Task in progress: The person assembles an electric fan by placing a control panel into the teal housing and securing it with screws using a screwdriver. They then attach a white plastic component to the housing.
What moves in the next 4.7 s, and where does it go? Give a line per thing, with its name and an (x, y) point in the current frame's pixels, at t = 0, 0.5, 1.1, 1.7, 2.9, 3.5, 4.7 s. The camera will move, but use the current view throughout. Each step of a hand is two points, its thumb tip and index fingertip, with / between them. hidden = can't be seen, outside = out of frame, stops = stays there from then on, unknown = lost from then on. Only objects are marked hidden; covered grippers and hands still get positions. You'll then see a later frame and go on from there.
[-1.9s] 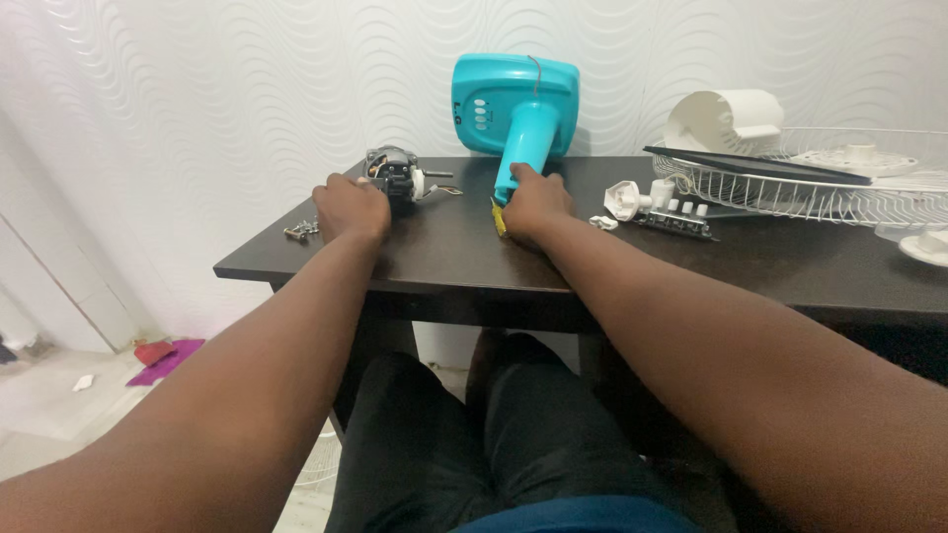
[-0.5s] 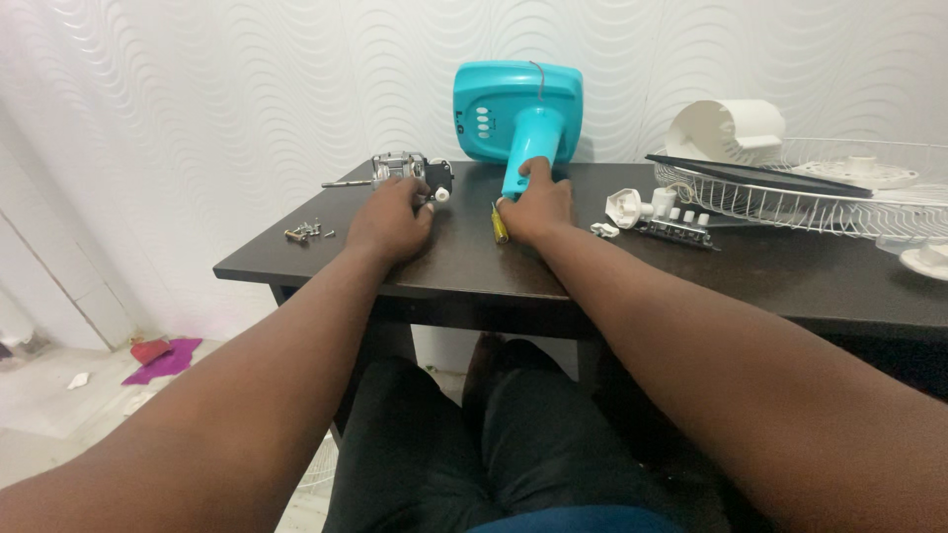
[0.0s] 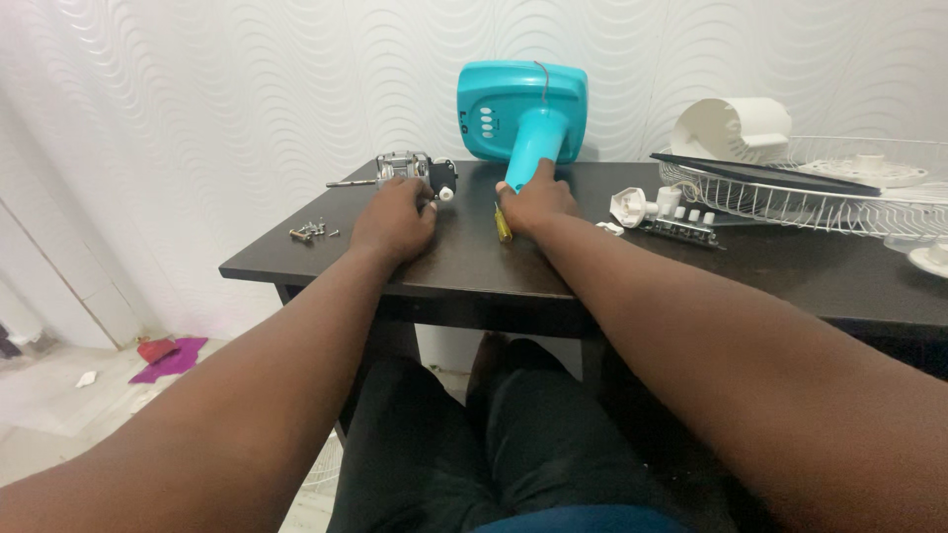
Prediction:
teal plastic fan housing: (524, 120) (501, 113) (496, 56) (440, 87) (448, 130) (459, 142) (458, 143)
left hand: (432, 206)/(427, 197) (428, 207)/(423, 193) (423, 199)/(416, 172) (382, 167)/(339, 122) (474, 225)/(459, 209) (456, 219)/(458, 209) (442, 198)/(445, 184)
right hand: (501, 189)/(548, 161) (513, 180)/(543, 185) (518, 184)/(556, 143) (521, 197)/(540, 147) (531, 139)/(539, 147) (525, 190)/(555, 158) (496, 183)/(505, 188)

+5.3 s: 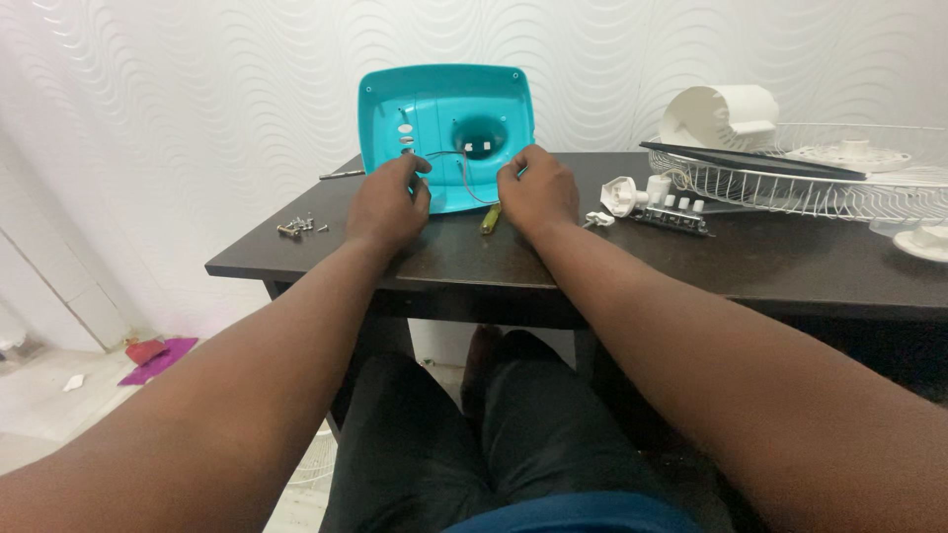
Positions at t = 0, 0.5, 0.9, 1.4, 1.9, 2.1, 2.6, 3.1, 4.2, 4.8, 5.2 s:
teal plastic fan housing: (446, 133) (446, 137) (445, 137) (446, 137) (445, 139) (444, 140) (444, 141) (440, 142) (484, 144) (493, 147) (497, 146)
black switch panel with white buttons: (671, 216) (671, 216) (671, 216) (671, 216) (657, 210) (653, 208) (629, 213) (625, 215) (483, 201) (492, 159) (474, 158)
left hand: (422, 186)/(423, 171) (423, 188)/(425, 174) (423, 189)/(427, 176) (423, 194)/(426, 179) (424, 194)/(426, 181) (424, 194)/(425, 181) (423, 194)/(426, 181) (371, 182)/(331, 154) (417, 196)/(409, 179) (430, 202)/(433, 204) (434, 204)/(435, 206)
right hand: (509, 168)/(516, 171) (523, 179)/(532, 181) (543, 206)/(553, 205) (610, 238)/(631, 238) (649, 234)/(707, 212) (641, 232)/(716, 200) (646, 223)/(646, 252) (639, 220)/(639, 244) (497, 200)/(513, 192) (496, 146)/(508, 166) (465, 157)/(500, 131)

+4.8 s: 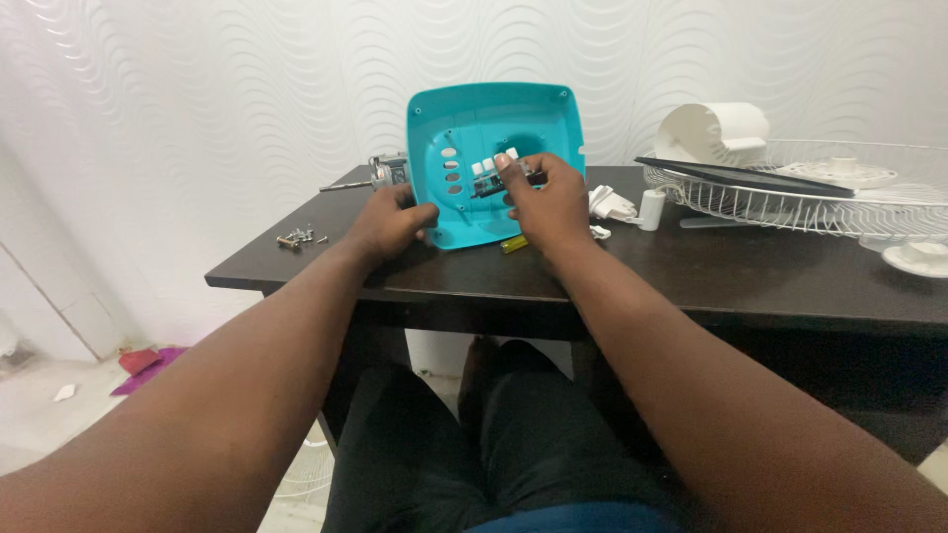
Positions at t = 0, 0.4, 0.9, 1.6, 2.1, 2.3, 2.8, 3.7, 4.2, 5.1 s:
black switch panel with white buttons: (498, 176) (481, 175) (474, 166) (469, 160) (475, 162) (495, 164) (493, 160) (467, 163) stops
left hand: (432, 214)/(435, 216) (435, 216)/(436, 217) (440, 218)/(443, 218) (442, 217)/(441, 218) (441, 216)/(445, 215) (441, 217)/(444, 215) (440, 216)/(443, 217) (441, 218)/(442, 221) (460, 201)/(449, 222) (459, 202)/(443, 218)
right hand: (499, 160)/(510, 179) (468, 170)/(502, 146) (463, 180)/(498, 145) (461, 188)/(479, 123) (467, 191)/(487, 139) (484, 188)/(513, 148) (485, 185)/(509, 164) (460, 189)/(479, 173) (463, 189)/(480, 173) (475, 208)/(484, 177)

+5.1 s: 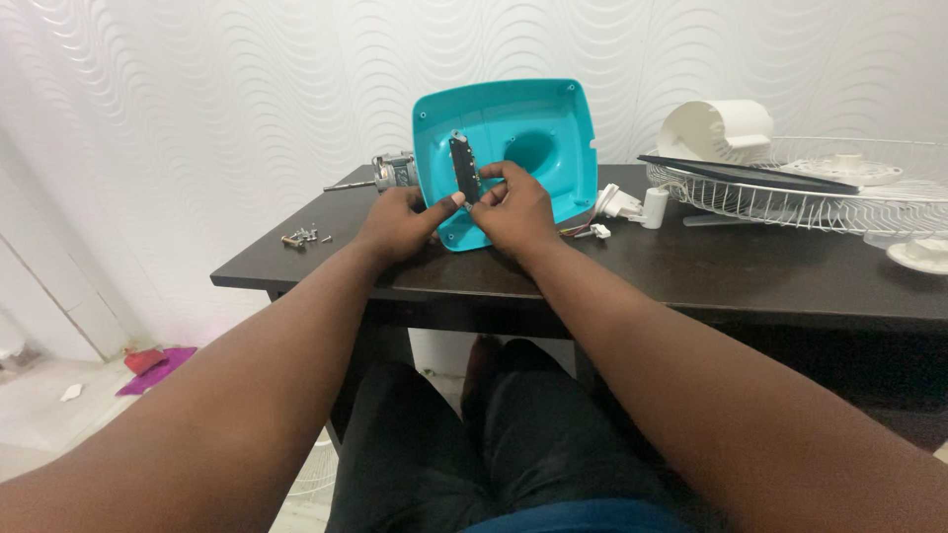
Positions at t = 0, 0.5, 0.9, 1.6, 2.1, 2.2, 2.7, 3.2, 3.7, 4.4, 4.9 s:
left hand: (459, 201)/(444, 218) (460, 202)/(443, 216) (459, 203)/(440, 225) (456, 202)/(443, 218) (458, 203)/(441, 225) (458, 203)/(442, 227) (457, 204)/(442, 222) (456, 200)/(443, 222) (457, 198)/(440, 222) (442, 192)/(427, 211) (389, 155)/(418, 206)
right hand: (476, 207)/(484, 176) (473, 208)/(481, 179) (473, 212)/(480, 180) (472, 217)/(477, 177) (472, 217)/(477, 181) (470, 215)/(475, 179) (463, 210)/(469, 146) (463, 215)/(466, 147) (465, 219)/(477, 144) (469, 213)/(486, 152) (474, 210)/(487, 158)

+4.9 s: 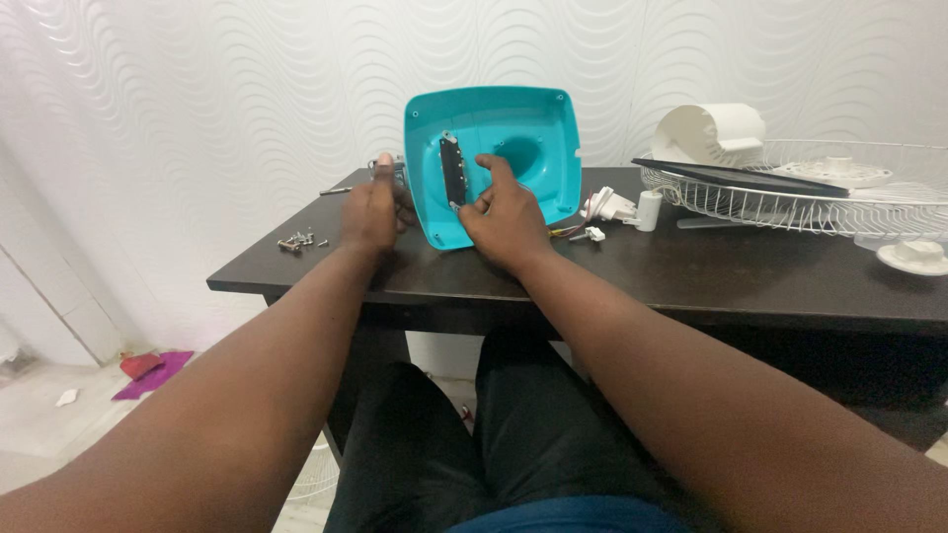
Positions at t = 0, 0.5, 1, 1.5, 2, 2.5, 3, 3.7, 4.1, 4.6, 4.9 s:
small metal screw: hidden hidden hidden hidden hidden hidden hidden hidden hidden (406, 191) (449, 196)
left hand: (384, 156)/(413, 207) (379, 178)/(378, 200) (409, 218)/(396, 222) (339, 210)/(332, 209) (265, 230)/(268, 233) (285, 232)/(279, 233) (303, 229)/(280, 246) (296, 229)/(277, 248) (296, 213)/(286, 229) (405, 190)/(397, 188) (447, 197)/(437, 197)
right hand: (469, 211)/(481, 158) (473, 212)/(480, 167) (473, 211)/(480, 169) (475, 211)/(480, 173) (476, 209)/(478, 182) (476, 212)/(476, 194) (475, 211)/(474, 197) (475, 211)/(474, 199) (476, 209)/(475, 196) (465, 198)/(470, 194) (444, 207)/(450, 194)

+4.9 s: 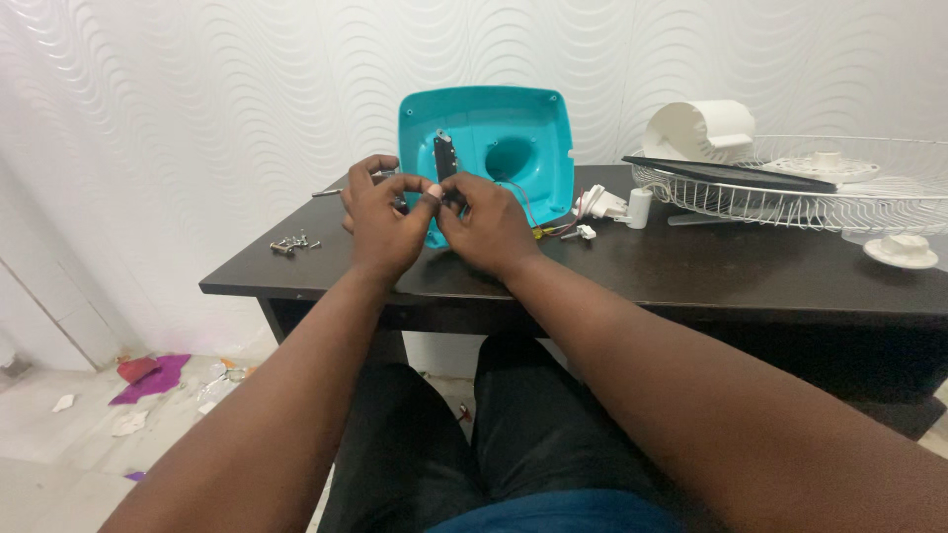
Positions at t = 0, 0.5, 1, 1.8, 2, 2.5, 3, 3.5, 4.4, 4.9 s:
small metal screw: (441, 195) (438, 198) (453, 196) (455, 206) stops
left hand: (439, 196)/(429, 197) (435, 196)/(427, 202) (428, 198)/(378, 162) (444, 202)/(424, 195) (444, 202)/(423, 196) (444, 203)/(426, 198) stops
right hand: (436, 207)/(442, 194) (437, 206)/(441, 196) (451, 194)/(460, 189) (457, 214)/(467, 210) (457, 216)/(465, 211) (454, 214)/(462, 213) (453, 214)/(466, 210) (455, 214)/(465, 212) (446, 209)/(463, 210) (455, 211)/(465, 208)

